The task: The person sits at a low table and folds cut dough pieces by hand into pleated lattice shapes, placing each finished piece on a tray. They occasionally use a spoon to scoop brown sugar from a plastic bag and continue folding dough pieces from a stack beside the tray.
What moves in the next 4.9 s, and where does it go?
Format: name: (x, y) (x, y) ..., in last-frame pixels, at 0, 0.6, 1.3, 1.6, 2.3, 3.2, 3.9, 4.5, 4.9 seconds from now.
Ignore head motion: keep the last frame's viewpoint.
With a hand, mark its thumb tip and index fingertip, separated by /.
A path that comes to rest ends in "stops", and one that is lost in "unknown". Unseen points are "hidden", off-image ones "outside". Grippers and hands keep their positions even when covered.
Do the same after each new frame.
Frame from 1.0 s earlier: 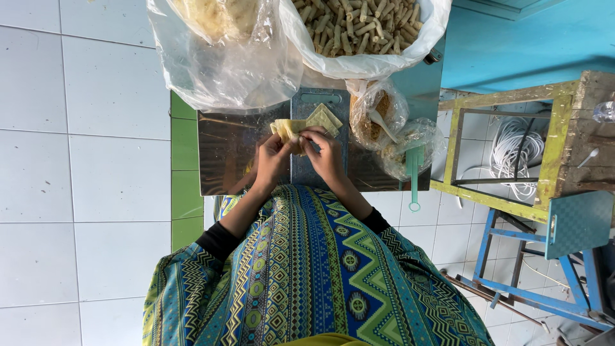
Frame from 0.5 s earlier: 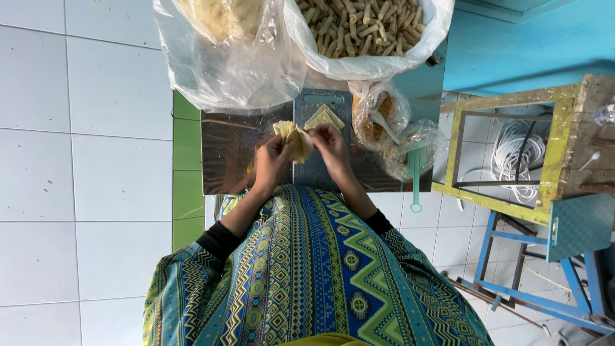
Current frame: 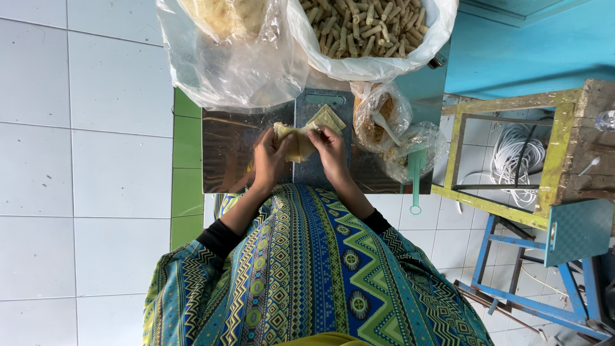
stack of thin pale yellow dough sheets: (292, 142) (282, 140) (276, 137) (276, 137) (287, 133) (293, 140) (288, 139) (290, 144) (294, 149)
single thin pale dough sheet: (309, 134) (318, 135) (323, 124) (324, 124) (327, 120) stops
left hand: (290, 138)/(284, 139) (274, 132)/(275, 131) (267, 131)/(267, 129) (268, 132)/(268, 129) (256, 128)/(286, 118) (292, 146)/(291, 143) (294, 143)/(286, 135) (287, 136)/(280, 136) (294, 150)/(298, 132)
right hand: (310, 131)/(306, 128) (332, 126)/(327, 123) (322, 138)/(319, 129) (319, 140)/(315, 130) (296, 150)/(299, 138) (310, 135)/(306, 137) (294, 148)/(299, 133) (317, 132)/(314, 129) (312, 143)/(310, 139)

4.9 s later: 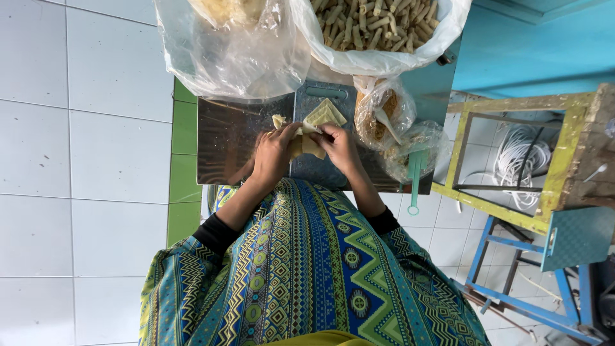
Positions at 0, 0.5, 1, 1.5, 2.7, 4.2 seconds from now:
single thin pale dough sheet: (311, 137) (311, 125) (308, 131) (303, 135) (300, 131) (323, 146)
left hand: (294, 143)/(299, 125) (301, 135)/(292, 128) (303, 155)/(294, 124) (309, 156)/(302, 138) (300, 152)/(292, 123) (307, 161)/(307, 139)
right hand: (313, 136)/(311, 132) (309, 143)/(321, 110) (312, 139)/(303, 111) (306, 137)/(296, 112) (310, 135)/(311, 129) (328, 140)/(330, 137)

